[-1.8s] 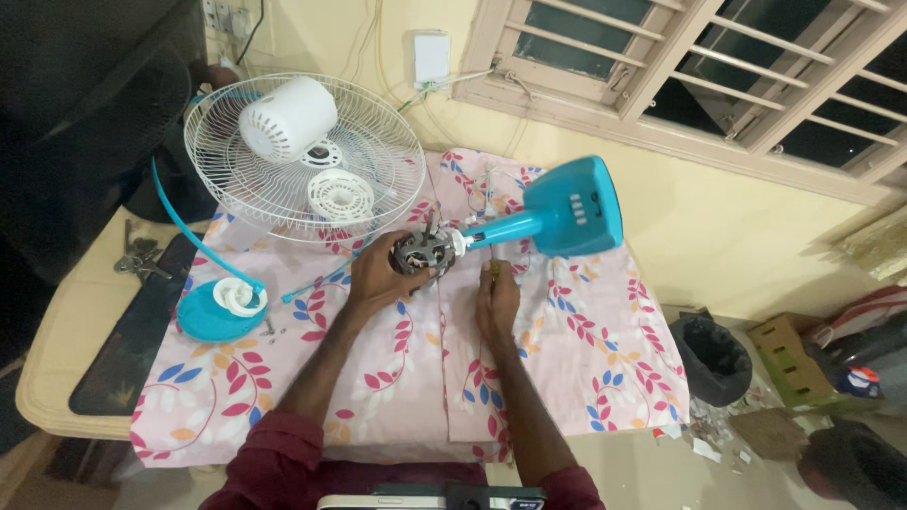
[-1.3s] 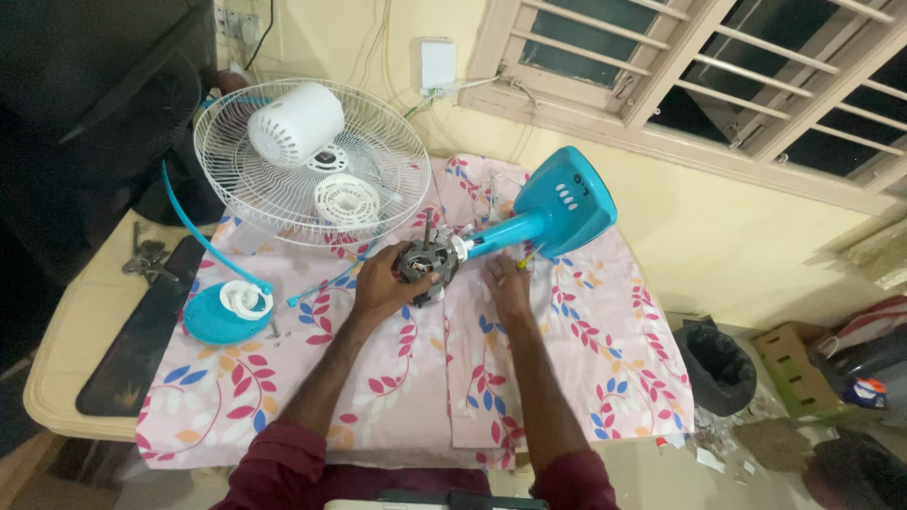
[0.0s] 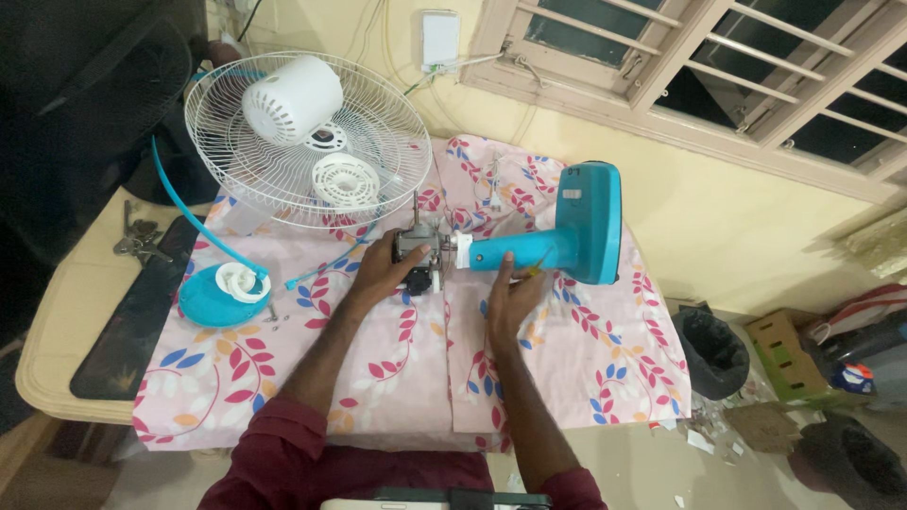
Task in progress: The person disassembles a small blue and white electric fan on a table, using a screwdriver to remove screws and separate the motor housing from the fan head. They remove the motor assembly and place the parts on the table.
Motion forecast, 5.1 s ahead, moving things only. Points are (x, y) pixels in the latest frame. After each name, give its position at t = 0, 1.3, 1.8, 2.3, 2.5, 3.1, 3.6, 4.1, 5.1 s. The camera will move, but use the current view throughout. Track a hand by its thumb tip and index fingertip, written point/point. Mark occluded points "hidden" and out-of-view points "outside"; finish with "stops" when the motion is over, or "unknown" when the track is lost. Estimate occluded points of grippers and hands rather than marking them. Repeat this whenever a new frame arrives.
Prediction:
yellow-handled screwdriver: (531, 271) (483, 274) (482, 274) (478, 276) (477, 279) stops
left hand: (427, 249)/(411, 234) (433, 288)/(449, 250) (437, 291)/(441, 254) (440, 291)/(439, 262) (439, 292)/(438, 264) (437, 289)/(438, 264) (435, 289)/(438, 264) (437, 290)/(439, 264) (436, 297)/(438, 266)
right hand: (508, 252)/(516, 271) (478, 274)/(471, 266) (477, 273)/(473, 270) (475, 273)/(469, 274) (477, 272)/(472, 277) (472, 276)/(469, 280) (474, 276)/(471, 279) (473, 275)/(470, 279) (466, 284)/(467, 277)

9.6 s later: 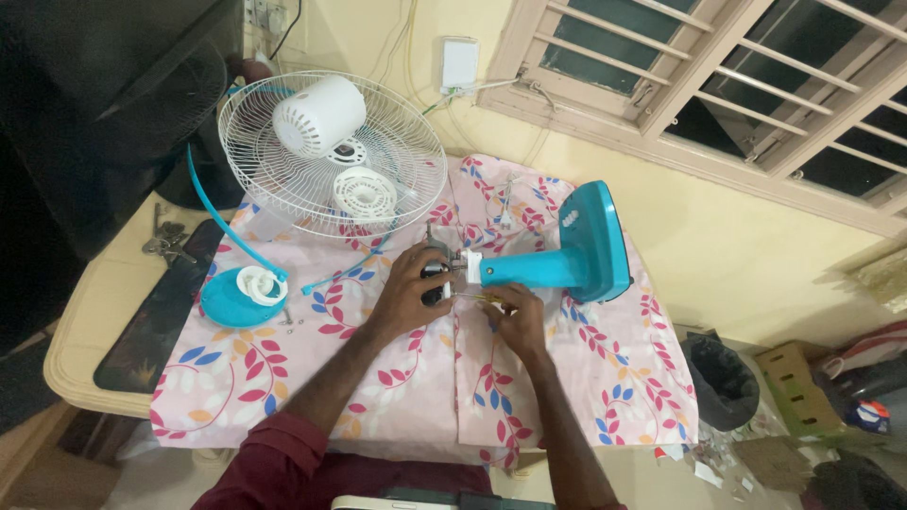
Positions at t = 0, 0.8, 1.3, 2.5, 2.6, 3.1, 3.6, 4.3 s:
left hand: (449, 303)/(451, 279) (450, 303)/(454, 276) (448, 301)/(452, 279) (448, 304)/(451, 279) (449, 304)/(452, 277) (453, 303)/(452, 277) (451, 304)/(452, 275) (429, 302)/(453, 273)
right hand: (481, 305)/(486, 288) (485, 294)/(485, 289) (491, 297)/(487, 281) (485, 313)/(483, 300) (483, 304)/(489, 296) (455, 296)/(455, 292) stops

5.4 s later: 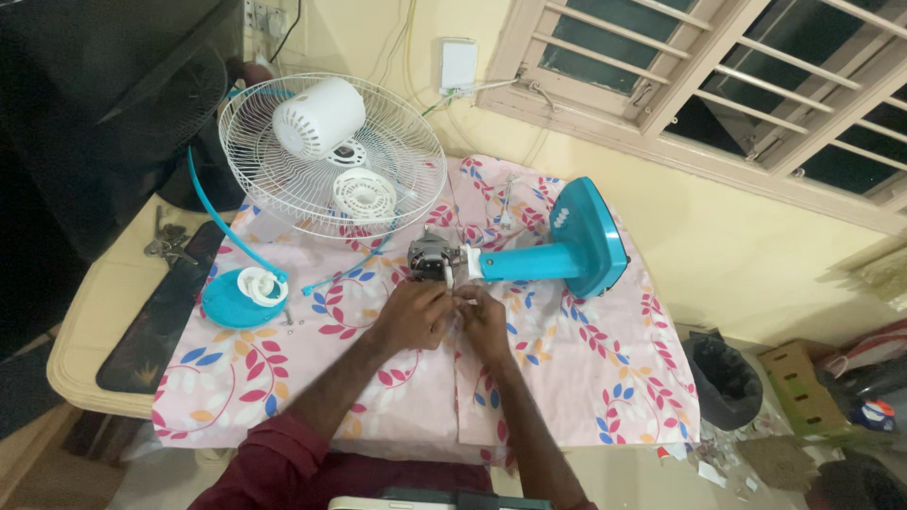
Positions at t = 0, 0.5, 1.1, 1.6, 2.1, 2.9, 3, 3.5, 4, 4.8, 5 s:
yellow-handled screwdriver: (479, 309) (494, 309) (501, 308) (502, 308) (500, 309) (497, 309) (497, 309) (495, 309) (495, 311) (479, 319) (480, 321)
small metal screw: hidden hidden hidden hidden hidden hidden hidden (464, 301) (459, 300) (431, 305) (430, 308)
left hand: (442, 315)/(447, 304) (460, 309)/(451, 298) (455, 305)/(457, 295) (455, 309)/(458, 294) (450, 304)/(455, 295) (445, 302)/(456, 297) (443, 303)/(457, 295) (459, 311)/(458, 307) (449, 301)/(454, 293) (427, 310)/(430, 304) (430, 310)/(431, 301)
right hand: (456, 301)/(455, 295) (463, 305)/(462, 301) (465, 303)/(463, 296) (468, 299)/(467, 294) (466, 301)/(464, 293) (466, 303)/(464, 299) (465, 303)/(461, 299) (466, 302)/(465, 297) (462, 303)/(459, 296) (451, 325)/(445, 303) (448, 326)/(443, 303)

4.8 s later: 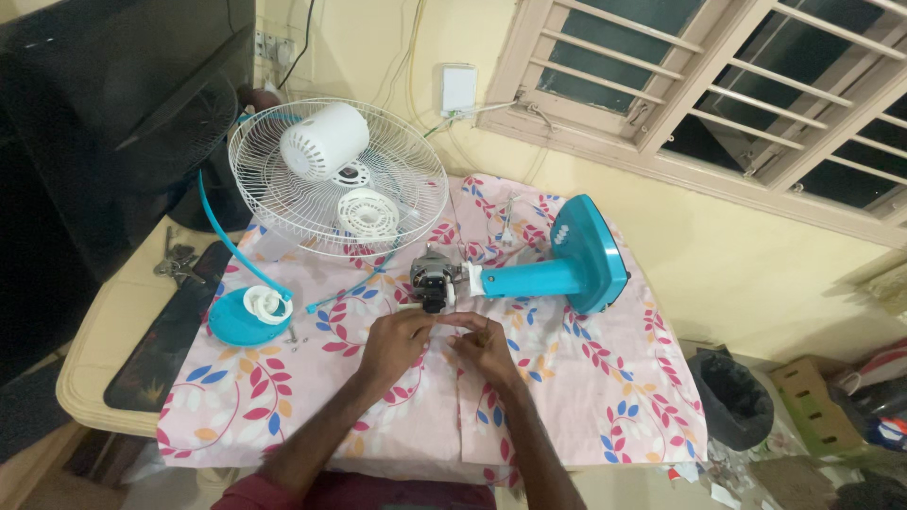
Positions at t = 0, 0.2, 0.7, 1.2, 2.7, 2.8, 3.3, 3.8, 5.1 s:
yellow-handled screwdriver: (479, 337) (480, 339) (481, 338) (480, 337) (479, 311) (480, 312) (481, 306) (487, 310) (524, 327)
small metal screw: (431, 323) (429, 326) hidden hidden (309, 328) stops
left hand: (427, 328)/(430, 322) (430, 328)/(431, 319) (334, 321)/(337, 320) (297, 321)/(299, 324) (448, 316)/(454, 283) (447, 314)/(453, 284) (445, 316)/(453, 289) (445, 320)/(453, 294) (441, 332)/(426, 284)
right hand: (452, 343)/(445, 321) (448, 344)/(443, 321) (448, 340)/(445, 322) (448, 342)/(445, 326) (459, 305)/(457, 288) (459, 303)/(454, 288) (461, 303)/(457, 294) (465, 308)/(468, 292) (538, 282)/(534, 284)

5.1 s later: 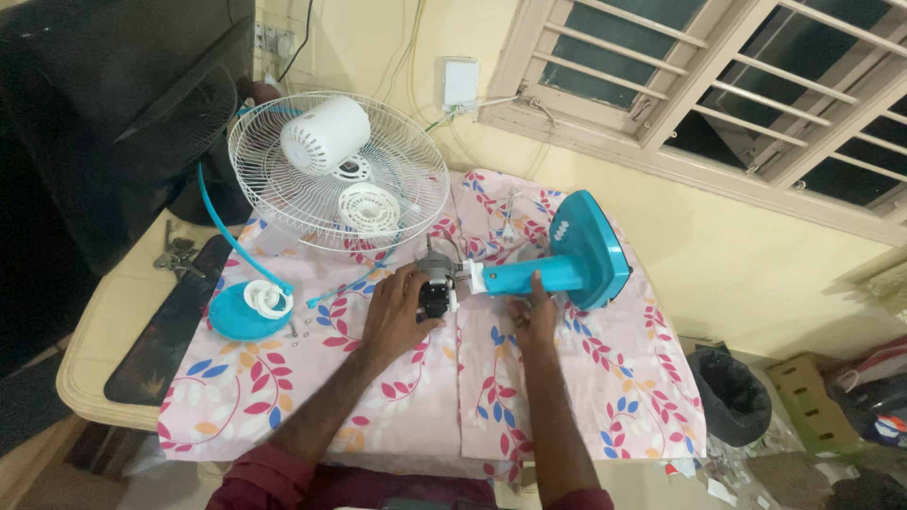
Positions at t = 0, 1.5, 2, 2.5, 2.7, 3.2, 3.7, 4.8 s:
blue fan stand with motor: (527, 276) (532, 281) (555, 281) (535, 270) (534, 269) (517, 268) (513, 258) (508, 254)
yellow-handled screwdriver: (523, 320) (516, 313) (536, 320) (516, 315) (514, 314) (505, 312) (503, 301) (507, 302)
left hand: (439, 325)/(425, 277) (424, 310)/(424, 267) (446, 298)/(451, 254) (425, 228)/(413, 203) (418, 226)/(414, 211) (415, 256)/(408, 254) (420, 256)/(407, 247) (461, 299)/(455, 251)
right hand: (537, 275)/(533, 277) (520, 280)/(524, 289) (563, 280)/(554, 292) (531, 274)/(533, 274) (530, 270)/(531, 276) (513, 265)/(514, 269) (507, 256)/(507, 259) (509, 256)/(503, 259)

